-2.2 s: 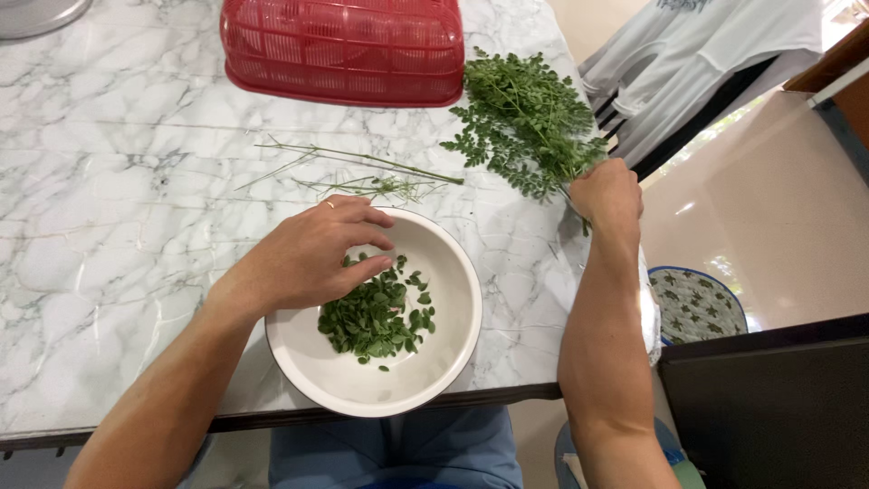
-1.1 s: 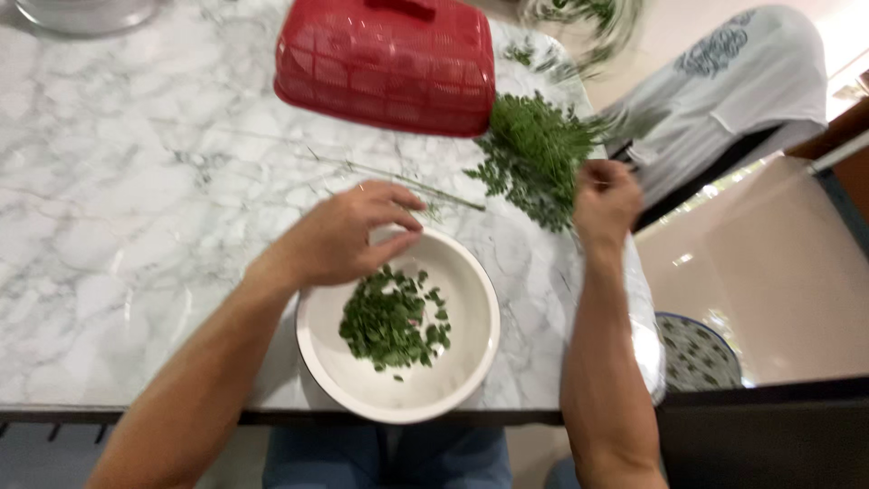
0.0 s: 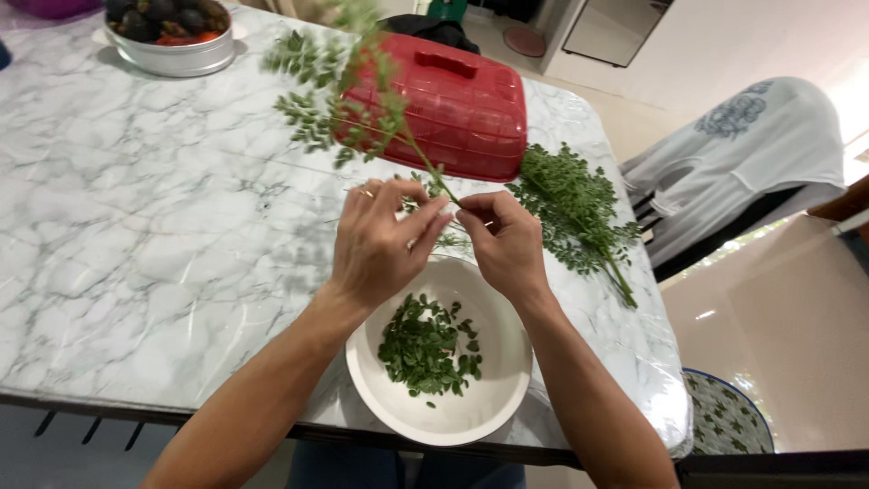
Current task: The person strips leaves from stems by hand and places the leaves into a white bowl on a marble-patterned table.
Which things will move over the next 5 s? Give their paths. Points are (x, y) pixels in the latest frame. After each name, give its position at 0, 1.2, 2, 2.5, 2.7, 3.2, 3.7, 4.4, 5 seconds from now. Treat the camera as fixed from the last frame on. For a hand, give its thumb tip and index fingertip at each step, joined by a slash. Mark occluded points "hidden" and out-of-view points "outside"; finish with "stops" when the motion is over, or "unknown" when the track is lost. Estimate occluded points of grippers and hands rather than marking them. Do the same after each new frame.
large leafy moringa branch: (356, 92) (342, 98) (589, 121) (556, 193) stops
leafy moringa sprig: (414, 194) (390, 215) (407, 240) (412, 243) (411, 241) (416, 247) (423, 244) (448, 251) (400, 229)
left hand: (448, 219)/(441, 201) (424, 217)/(418, 220) (438, 247)/(442, 248) (442, 251)/(445, 253) (442, 246)/(447, 249) (448, 253)/(454, 255) (450, 250)/(452, 250) (442, 243)/(449, 251) (424, 234)/(431, 234)
right hand: (462, 213)/(465, 205) (431, 218)/(419, 198) (608, 198)/(610, 194) (527, 208)/(531, 194) (503, 228)/(504, 221) (457, 255)/(457, 243) (461, 254)/(465, 250) (470, 252)/(473, 257) (467, 238)/(466, 232)

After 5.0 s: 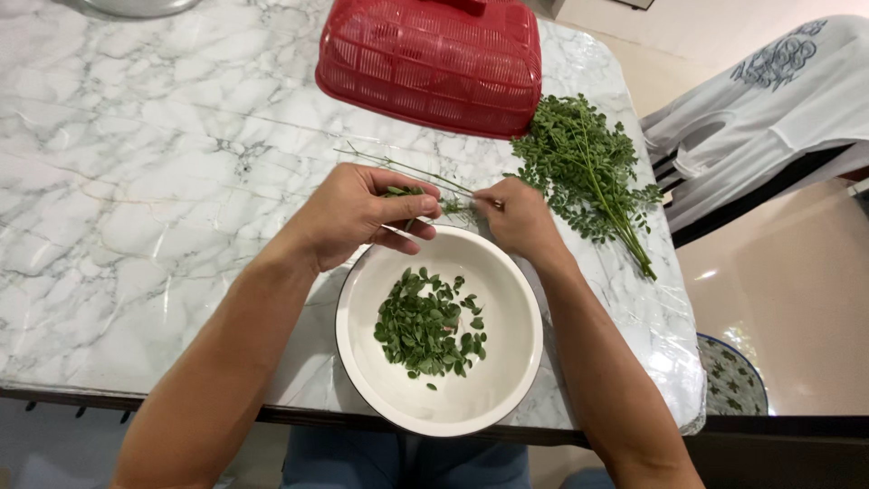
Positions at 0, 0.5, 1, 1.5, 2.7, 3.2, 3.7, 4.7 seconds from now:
leafy moringa sprig: (402, 193) (422, 222) (423, 230) (443, 242) hidden hidden hidden hidden
left hand: (428, 199)/(437, 199) (447, 237)/(454, 237) (444, 248)/(461, 231) (437, 248)/(441, 242) (421, 231)/(426, 227) (420, 229)/(423, 225) (432, 235)/(438, 228) (439, 228)/(445, 225)
right hand: (475, 203)/(474, 195) (444, 267)/(442, 211) (436, 261)/(433, 231) (453, 253)/(445, 239) (462, 267)/(469, 263) (448, 297)/(426, 267) (462, 252)/(469, 229) (501, 218)/(501, 224)

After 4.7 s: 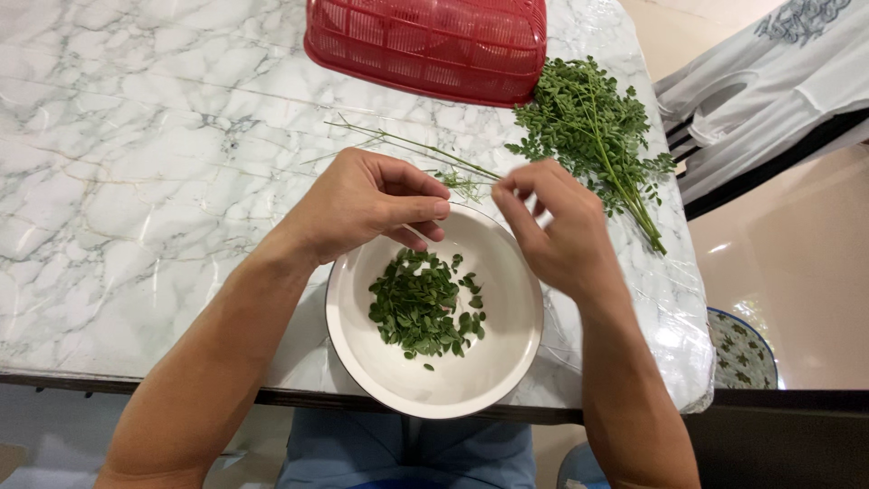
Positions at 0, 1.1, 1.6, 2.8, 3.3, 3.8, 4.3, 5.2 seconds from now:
leafy moringa sprig: hidden (440, 229) (439, 236) (426, 238) (425, 239) hidden hidden hidden
left hand: (437, 204)/(444, 201) (436, 207)/(438, 224) (426, 238)/(425, 245) (415, 244)/(412, 244) (412, 244)/(408, 249) (400, 262)/(421, 253) (398, 240)/(407, 230) (437, 250)/(452, 233)
right hand: (503, 193)/(503, 199) (452, 234)/(449, 210) (440, 246)/(429, 220) (433, 248)/(435, 243) (436, 245)/(436, 236) (492, 157)/(485, 145) (431, 306)/(423, 284) (464, 252)/(460, 252)

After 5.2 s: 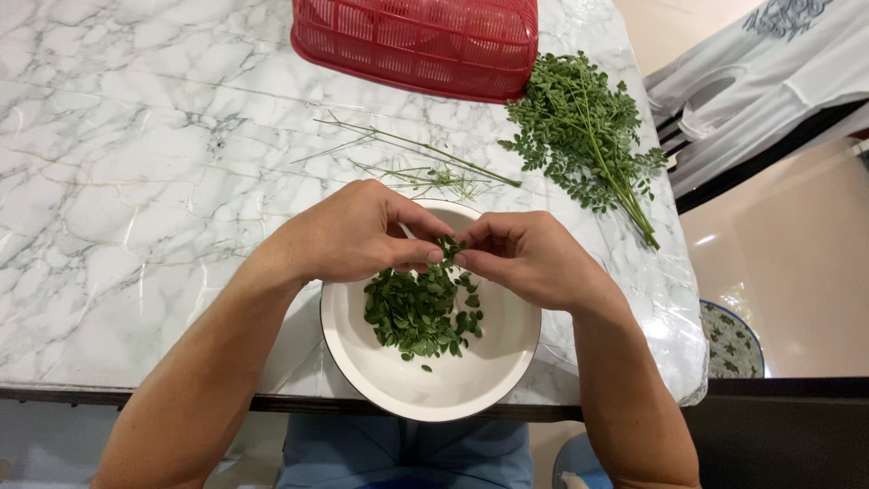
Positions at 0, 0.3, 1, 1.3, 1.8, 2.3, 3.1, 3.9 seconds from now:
small moringa sprig: (449, 250) (451, 254) (451, 249) (457, 242) (456, 236) (458, 245) (456, 225) (440, 242)
left hand: (435, 256)/(450, 238) (440, 271)/(469, 235) (432, 284)/(462, 215) (443, 279)/(468, 225) (444, 249)/(453, 242) (444, 254)/(468, 224) (443, 226)/(448, 229) (430, 238)/(429, 243)
right hand: (462, 257)/(458, 257) (463, 264)/(457, 261) (464, 260)/(459, 255) (468, 252)/(467, 250) (473, 245)/(472, 238) (470, 252)/(463, 244) (464, 269)/(452, 223) (454, 245)/(449, 236)

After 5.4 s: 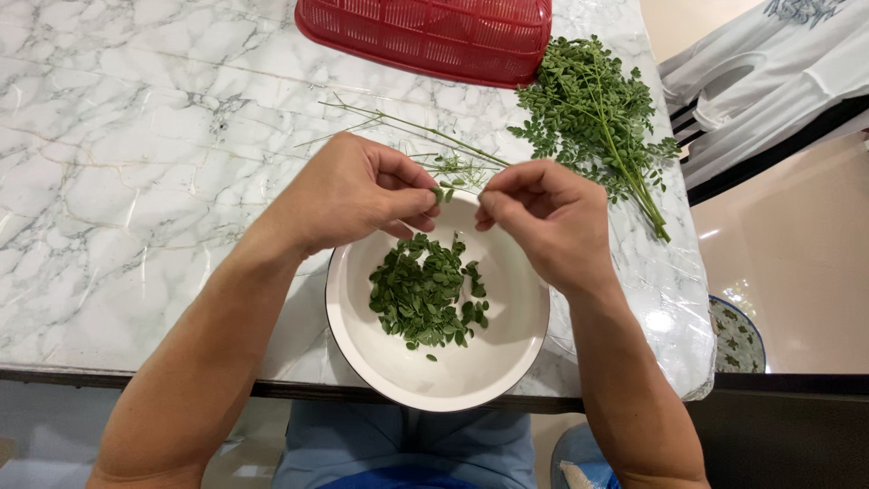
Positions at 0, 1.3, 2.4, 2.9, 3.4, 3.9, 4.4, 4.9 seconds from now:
small moringa sprig: (447, 192) (440, 224) (434, 222) hidden hidden hidden hidden hidden
left hand: (427, 197)/(432, 197) (422, 227)/(422, 195) (421, 229)/(427, 197) (427, 228)/(430, 221) (412, 232)/(426, 231) (415, 229)/(410, 217) (426, 242)/(427, 235) (434, 262)/(432, 235)
right hand: (496, 192)/(494, 186) (460, 230)/(457, 223) (451, 230)/(454, 219) (468, 203)/(473, 198) (490, 165)/(490, 156) (460, 269)/(463, 256) (461, 282)/(475, 277) (461, 262)/(473, 254)

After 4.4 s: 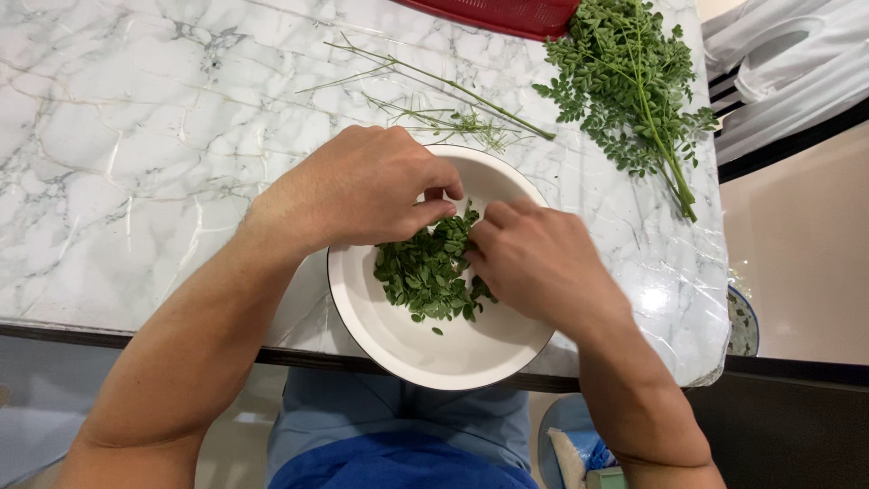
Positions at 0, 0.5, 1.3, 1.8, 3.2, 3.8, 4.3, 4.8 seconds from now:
small moringa sprig: hidden (467, 217) (476, 176) (499, 181) hidden hidden hidden hidden
left hand: (444, 206)/(444, 198) (452, 228)/(449, 199) (477, 203)/(490, 163) (469, 175)/(474, 173) (423, 108)/(417, 87) (440, 237)/(445, 201) (448, 222)/(471, 185) (442, 192)/(440, 188)
right hand: (477, 251)/(493, 246) (481, 229)/(494, 221) (494, 190)/(492, 185) (512, 189)/(514, 183) (490, 226)/(471, 207) (502, 196)/(504, 192) (503, 195)/(500, 189) (490, 195)/(487, 193)

